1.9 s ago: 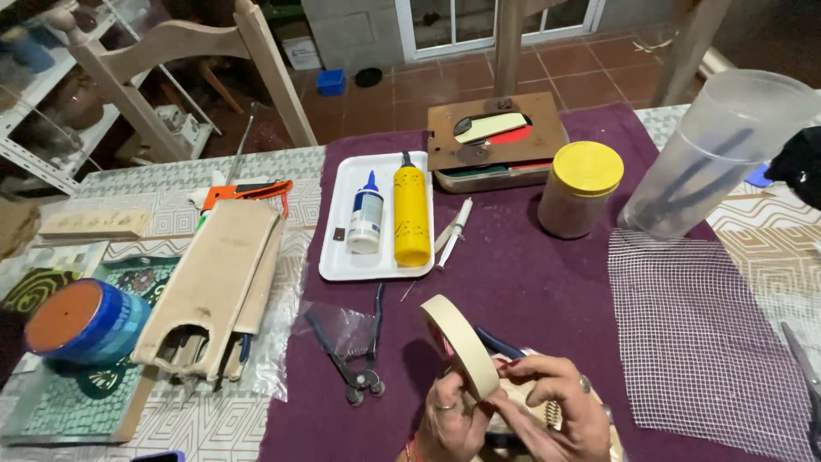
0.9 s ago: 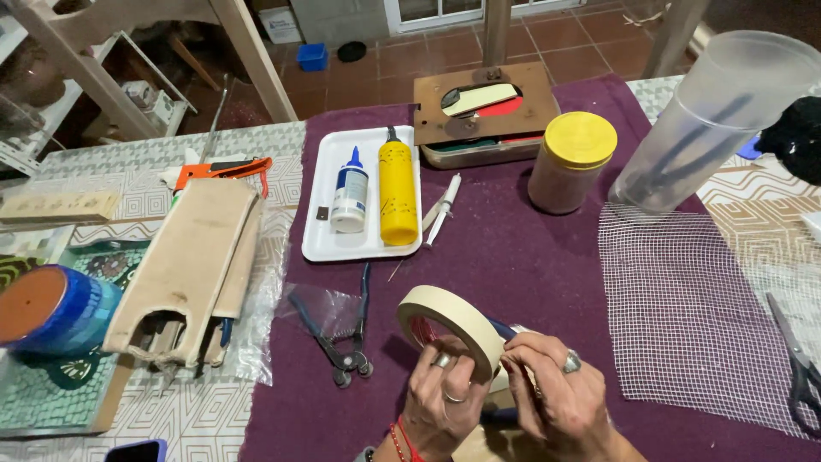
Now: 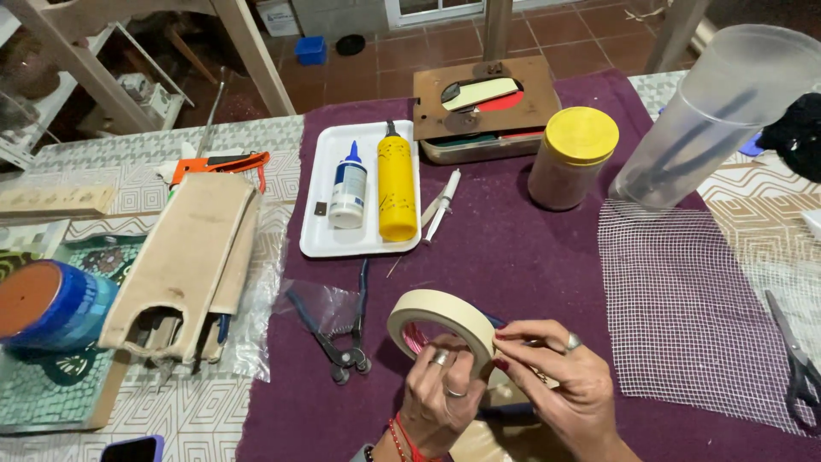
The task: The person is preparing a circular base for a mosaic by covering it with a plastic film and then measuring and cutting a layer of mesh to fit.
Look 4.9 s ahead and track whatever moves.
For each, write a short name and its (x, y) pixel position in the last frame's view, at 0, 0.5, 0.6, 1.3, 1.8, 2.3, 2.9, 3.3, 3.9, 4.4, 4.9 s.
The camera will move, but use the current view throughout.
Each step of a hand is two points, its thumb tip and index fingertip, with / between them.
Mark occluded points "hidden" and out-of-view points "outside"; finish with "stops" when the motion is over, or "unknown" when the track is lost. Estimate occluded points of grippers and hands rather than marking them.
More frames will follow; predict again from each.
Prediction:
masking tape roll: (443, 334) (450, 338) (454, 340) (451, 334) (446, 332) (433, 321) (404, 319) (418, 333) (423, 321) (406, 293) (406, 293)
strip of masking tape: hidden hidden hidden hidden (511, 354) (504, 340) (478, 355) (514, 339) (571, 314) (623, 291) (587, 341)
left hand: (466, 362)/(469, 354) (490, 367)/(480, 355) (497, 375)/(482, 357) (500, 373)/(470, 338) (489, 364)/(482, 327) (463, 354)/(472, 329) (450, 348)/(456, 320) (466, 358)/(471, 334) (450, 341)/(465, 330) (470, 344)/(490, 315) outside/(541, 374)
right hand: (503, 368)/(497, 342) (506, 353)/(509, 347) (503, 358)/(510, 352) (499, 369)/(494, 349) (544, 371)/(551, 350) (544, 354)/(552, 340) (489, 374)/(495, 298) (491, 362)/(480, 339) (527, 358)/(518, 347) (612, 279)/(617, 234) (574, 438)/(613, 316)

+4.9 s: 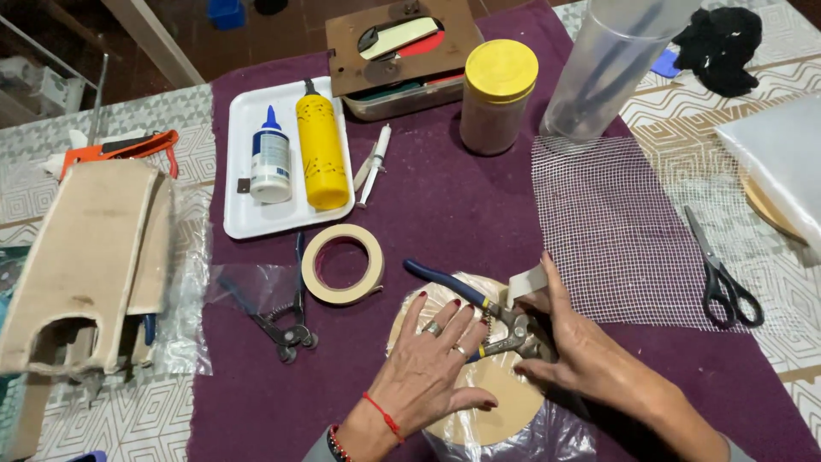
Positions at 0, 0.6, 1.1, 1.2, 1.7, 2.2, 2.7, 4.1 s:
tile nippers with blue and yellow handles: (490, 321) (482, 321) (516, 298) (539, 286) (612, 247) (602, 252) stops
strip of masking tape: (527, 282) (513, 291) (539, 251) (565, 237) (692, 221) (553, 284) (497, 278) (515, 345)
left hand: (499, 405)/(484, 322) (506, 439)/(508, 355) (508, 426)/(504, 365) (506, 425)/(502, 365) (498, 433)/(502, 367) (496, 429)/(505, 367) (487, 421)/(496, 343) (468, 403)/(463, 342)
right hand: (523, 375)/(548, 255) (517, 352)/(523, 266) (570, 332)/(554, 210) (598, 313)/(580, 188) (648, 274)/(734, 184) (529, 335)/(563, 274) (492, 331)/(480, 260) (535, 345)/(495, 334)

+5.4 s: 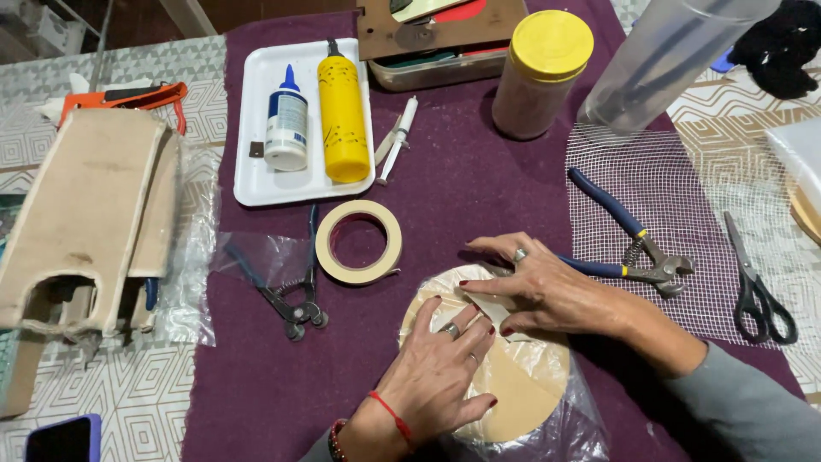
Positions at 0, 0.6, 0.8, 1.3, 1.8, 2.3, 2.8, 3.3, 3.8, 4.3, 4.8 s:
left hand: (494, 401)/(483, 337) (488, 403)/(484, 331) (487, 401)/(483, 335) (487, 403)/(485, 334) (484, 400)/(485, 333) (484, 398)/(488, 335) (500, 379)/(506, 311) (510, 371)/(494, 307) (474, 334)/(492, 304) (454, 319)/(478, 263) (458, 327)/(491, 281)
right hand: (510, 332)/(459, 287) (513, 334)/(468, 223) (498, 328)/(504, 278) (513, 336)/(490, 307) (506, 356)/(477, 295) (531, 402)/(513, 262) outside/(511, 342) outside/(517, 355) (575, 347)/(555, 311) (540, 377)/(520, 346) (537, 373)/(520, 346)

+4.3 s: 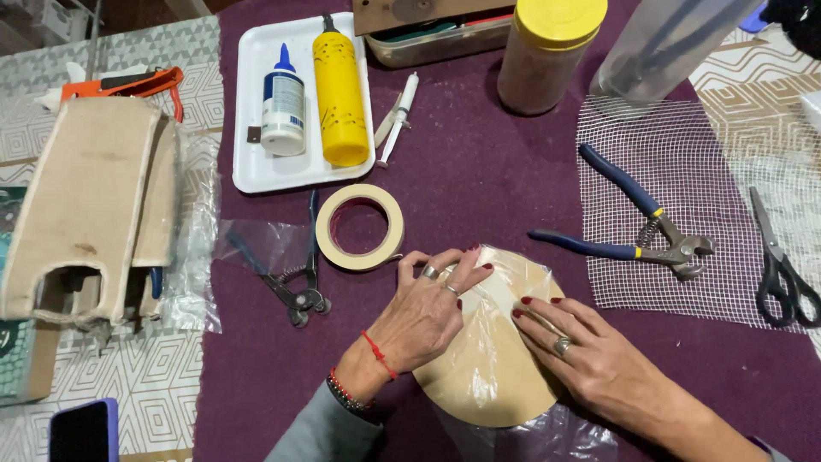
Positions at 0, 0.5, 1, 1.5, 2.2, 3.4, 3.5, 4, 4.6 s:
masking tape roll: (359, 226) (359, 226) (349, 227) (429, 254) (424, 269) (417, 284) (416, 282) (422, 290) (425, 290)
left hand: (453, 306)/(476, 249) (456, 315)/(490, 268) (370, 272)/(386, 213) (463, 301)/(460, 260) (477, 292)/(479, 269) (481, 312)/(464, 312) (478, 307)/(462, 313) (488, 306)/(474, 315) (491, 310)/(480, 308)
right hand: (542, 365)/(522, 333) (539, 362)/(521, 334) (531, 371)/(518, 341) (480, 313)/(492, 263) (503, 304)/(495, 300) (496, 318)/(480, 305) (497, 318)/(483, 311) (502, 321)/(490, 313) (501, 325)/(490, 318)

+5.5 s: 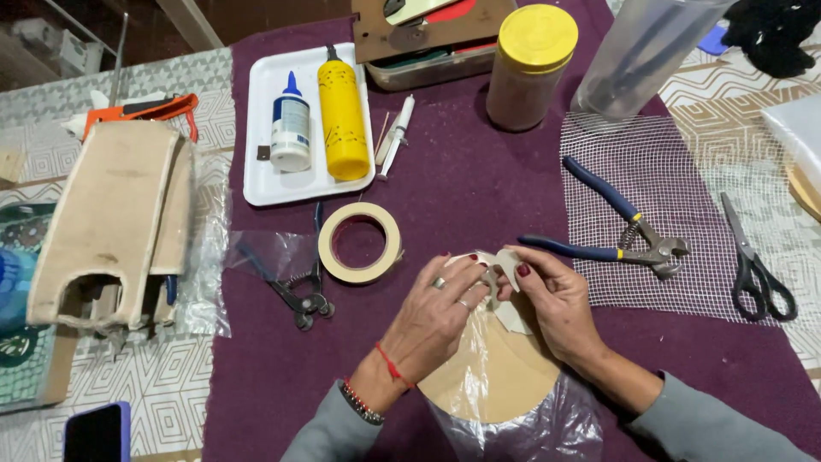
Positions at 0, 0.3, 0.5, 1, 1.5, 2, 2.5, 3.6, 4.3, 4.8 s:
strip of masking tape: (504, 269) (499, 275) (494, 298) (482, 311) (476, 315) (485, 309) (494, 314) (502, 319) (495, 317) (490, 315)
left hand: (469, 301)/(489, 284) (478, 323)/(492, 309) (474, 326)/(488, 314) (467, 329)/(460, 245) (469, 329)/(468, 252) (475, 308)/(489, 264) (476, 307)/(486, 264) (466, 322)/(485, 318) (484, 324)/(495, 311) (449, 445)/(458, 374)
right hand: (521, 268)/(507, 246) (509, 280)/(497, 265) (506, 292)/(491, 281) (494, 309)/(505, 267) (488, 319)/(518, 300) (488, 327)/(504, 304) (500, 337)/(527, 314) (548, 353)/(517, 336) (528, 346)/(504, 304) (590, 370)/(557, 351)

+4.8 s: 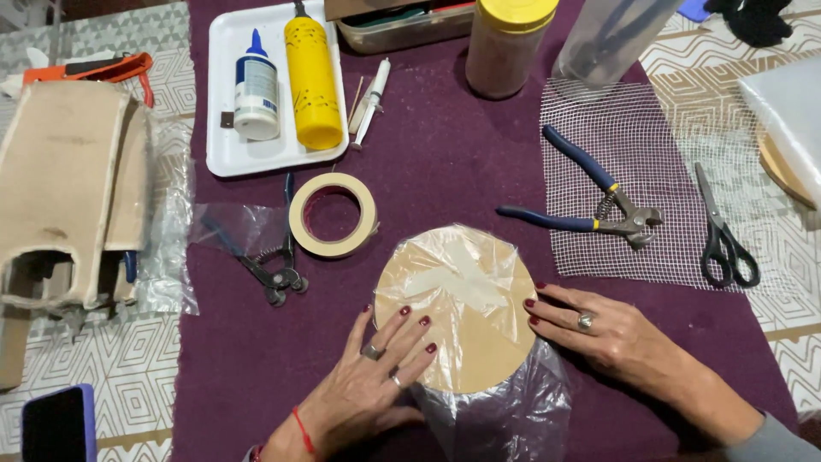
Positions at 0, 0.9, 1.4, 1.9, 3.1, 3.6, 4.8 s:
round wooden base: (455, 311) (449, 294) (458, 358) (463, 347) stops
clear plastic film: (472, 357) (448, 343) (424, 378) (433, 337) (418, 314) (424, 316) (418, 336)
strip of masking tape: (467, 267) (470, 257) (500, 366) (493, 387) (493, 387) (493, 387) hidden
strip of masking tape: (467, 290) (467, 284) (471, 371) (461, 370) (461, 370) (461, 370) hidden
left hand: (425, 418)/(434, 349) (376, 314)/(376, 274) (398, 316)/(423, 244) (402, 256)/(410, 244) (435, 237)/(429, 211) (428, 254)/(423, 246) (427, 343)/(432, 333)
right hand: (564, 341)/(532, 324) (553, 333)/(545, 291) (508, 425)/(500, 397) (488, 441)/(456, 433) (466, 342)/(427, 292) (467, 341)/(429, 291) (463, 343)/(426, 301)

